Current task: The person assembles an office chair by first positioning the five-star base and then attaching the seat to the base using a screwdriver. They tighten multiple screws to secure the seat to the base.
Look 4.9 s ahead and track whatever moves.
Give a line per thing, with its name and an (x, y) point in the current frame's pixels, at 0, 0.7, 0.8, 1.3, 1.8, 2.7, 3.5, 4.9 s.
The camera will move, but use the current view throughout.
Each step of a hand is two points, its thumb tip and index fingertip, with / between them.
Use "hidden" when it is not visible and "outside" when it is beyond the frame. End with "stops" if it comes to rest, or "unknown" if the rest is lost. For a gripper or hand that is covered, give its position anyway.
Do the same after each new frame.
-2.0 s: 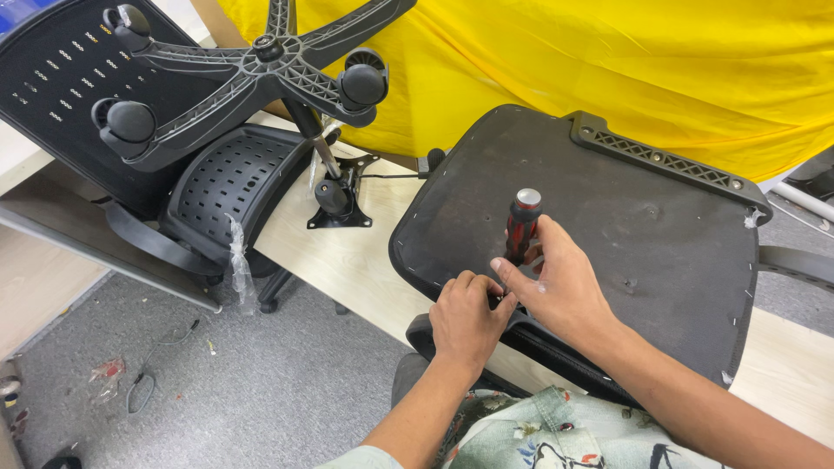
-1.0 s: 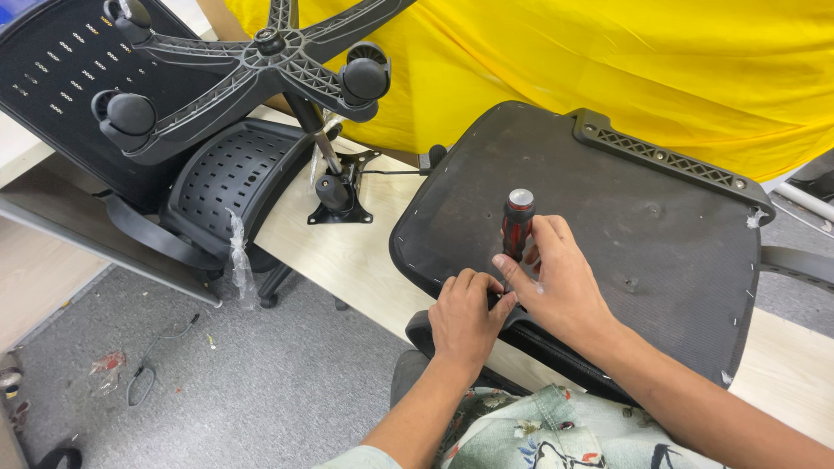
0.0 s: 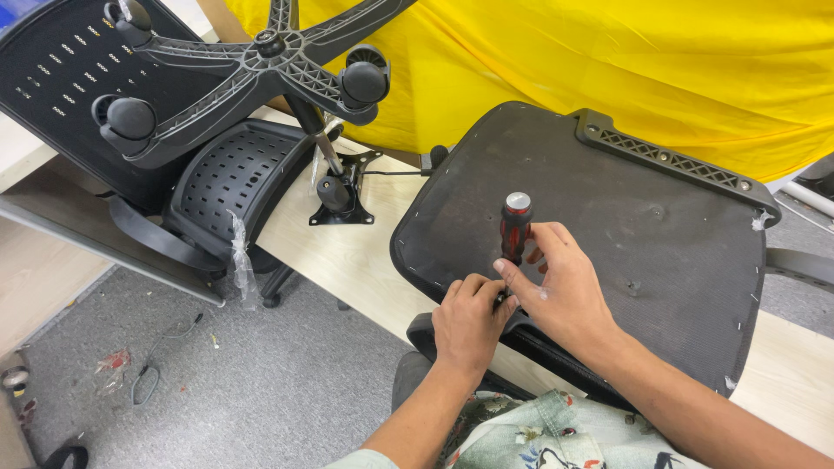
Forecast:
red and black screwdriver: (515, 229) (515, 219) (515, 219) (513, 225) (532, 226) stops

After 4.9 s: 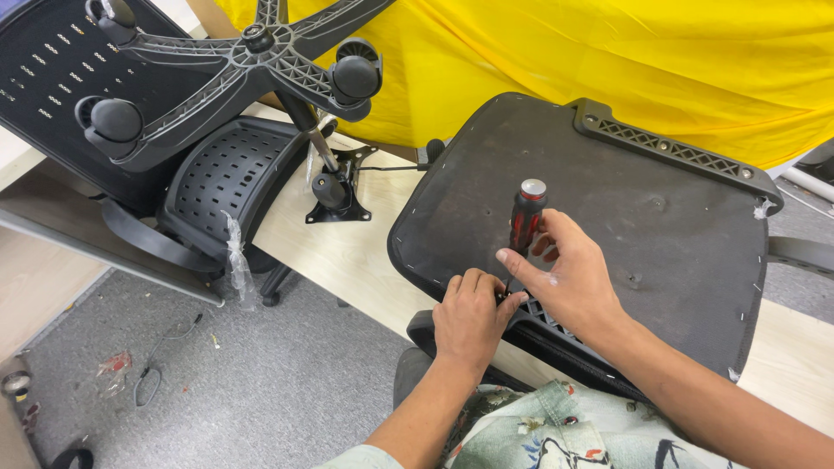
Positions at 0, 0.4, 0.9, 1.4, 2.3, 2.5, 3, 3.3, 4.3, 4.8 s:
red and black screwdriver: (525, 218) (534, 214) (520, 224) (530, 216) (531, 215) (528, 217) (531, 218) (533, 221) (521, 235) (537, 229)
right hand: (503, 259)/(524, 232) (517, 260)/(526, 223) (502, 264)/(522, 230) (508, 261)/(522, 226) (508, 260)/(522, 226) (502, 260)/(524, 235) (512, 264)/(526, 229) (508, 264)/(525, 234) (501, 270)/(525, 243) (517, 269)/(529, 240)

